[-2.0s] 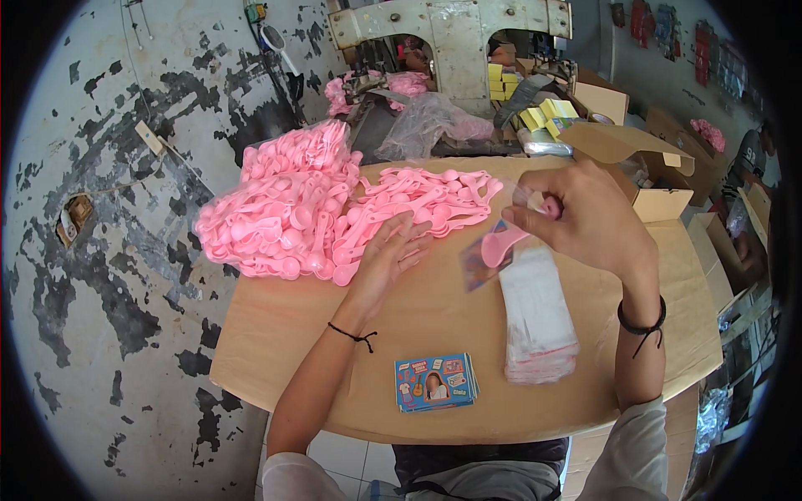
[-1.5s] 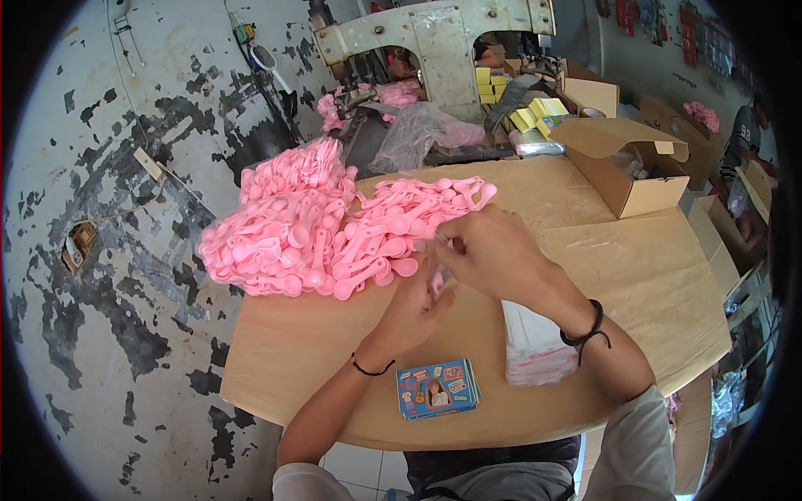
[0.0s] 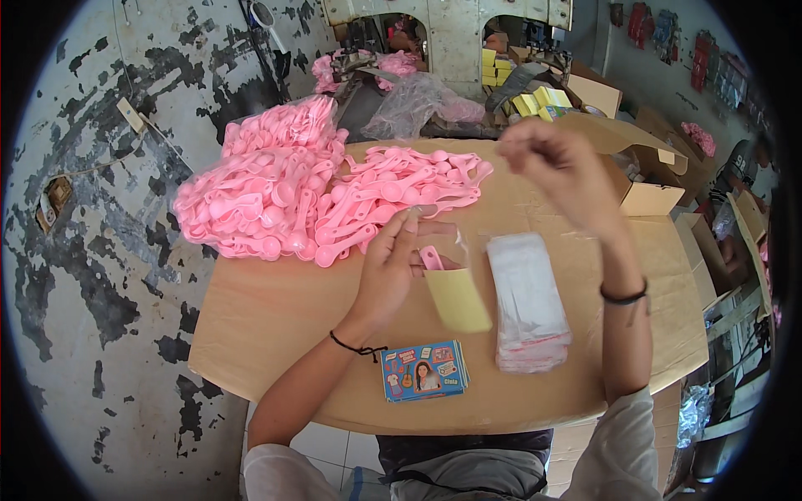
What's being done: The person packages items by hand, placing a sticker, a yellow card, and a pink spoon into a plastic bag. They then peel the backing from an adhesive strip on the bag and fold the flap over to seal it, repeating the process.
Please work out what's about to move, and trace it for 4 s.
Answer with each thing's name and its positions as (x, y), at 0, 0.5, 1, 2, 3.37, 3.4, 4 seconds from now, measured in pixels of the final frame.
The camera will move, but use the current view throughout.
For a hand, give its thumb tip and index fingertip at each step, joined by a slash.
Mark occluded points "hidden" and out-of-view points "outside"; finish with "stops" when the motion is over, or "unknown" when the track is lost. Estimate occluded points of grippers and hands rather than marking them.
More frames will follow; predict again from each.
clear plastic bag with card and pink spoon: (452, 283) (420, 271) (456, 267) (467, 319) (477, 303) (485, 302) hidden
left hand: (410, 216)/(429, 204) (407, 224)/(419, 220) (426, 222)/(438, 210) (442, 278)/(459, 271) (469, 295)/(462, 266) (470, 292)/(464, 264) (438, 393)/(460, 314)
right hand: (509, 156)/(504, 151) (581, 168)/(571, 157) (459, 233)/(448, 224) (512, 288)/(495, 289) (506, 277)/(510, 284) (505, 288)/(512, 294) (700, 413)/(708, 407)

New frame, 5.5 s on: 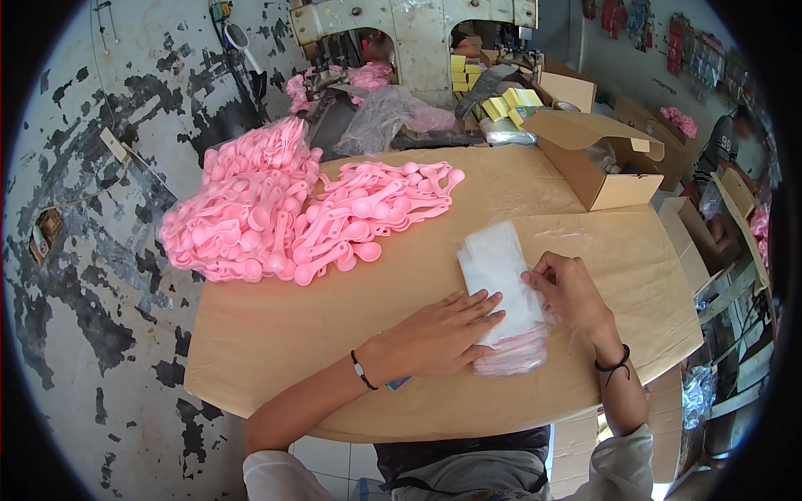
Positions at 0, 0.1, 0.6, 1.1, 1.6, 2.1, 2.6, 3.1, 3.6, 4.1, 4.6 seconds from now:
clear plastic bag: (504, 288) (507, 291) (428, 234) (391, 260) (341, 235) (339, 245) (372, 254) (356, 248) (371, 243) (366, 241) (384, 250)
blue picture card with yellow back: (401, 382) (401, 382) (401, 382) (422, 343) (430, 264) (404, 255) (377, 255) (314, 250) (325, 243) (324, 243) (356, 257)
pink plastic spoon: hidden hidden hidden hidden hidden hidden hidden hidden hidden (451, 216) (415, 251)
left hand: (482, 348)/(498, 310) (483, 346)/(497, 309) (455, 260)/(468, 252) (376, 233)/(394, 234) (372, 230)/(377, 226) (369, 231)/(372, 227) (412, 253)/(400, 217) (368, 254)/(359, 222) (380, 244)/(369, 213) (357, 235)/(351, 206) (386, 251)/(385, 223)
right hand: (529, 273)/(537, 279) (532, 273)/(538, 276) (459, 239)/(462, 254) (447, 341)/(440, 303) (459, 266)/(457, 262) (436, 262)/(433, 263) (421, 263)/(413, 258) (405, 242)/(402, 244) (407, 233)/(404, 214) (460, 230)/(454, 224) (421, 248)/(422, 240)

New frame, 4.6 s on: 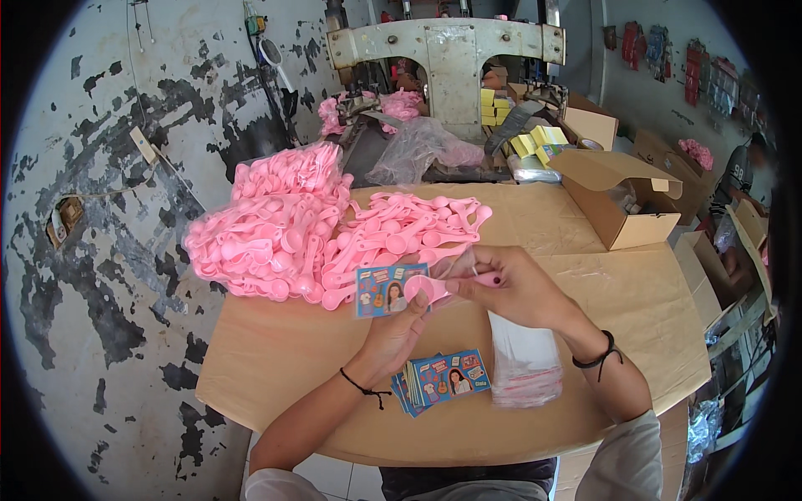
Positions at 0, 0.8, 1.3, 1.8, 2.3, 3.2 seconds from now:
clear plastic bag: (414, 283) (439, 292) (448, 331) (445, 367) (459, 363) (485, 360)
blue picture card with yellow back: (391, 289) (445, 314) (443, 367) (437, 391) (458, 387) (487, 375)
pink plastic spoon: (446, 287) (432, 307) (438, 336) (444, 344) (450, 353) (487, 337)
thin adhesive backing strip: hidden hidden hidden (450, 308) (496, 271) hidden
left hand: (417, 285)/(416, 256) (451, 325)/(448, 286) (432, 303)/(454, 288) (443, 323)/(450, 315) (437, 315)/(463, 298) (463, 312)/(482, 297)
right hand: (453, 285)/(453, 277) (467, 257)/(470, 236) (471, 277)/(467, 258) (464, 313)/(466, 300) (514, 232)/(518, 227) (503, 331)/(493, 318)

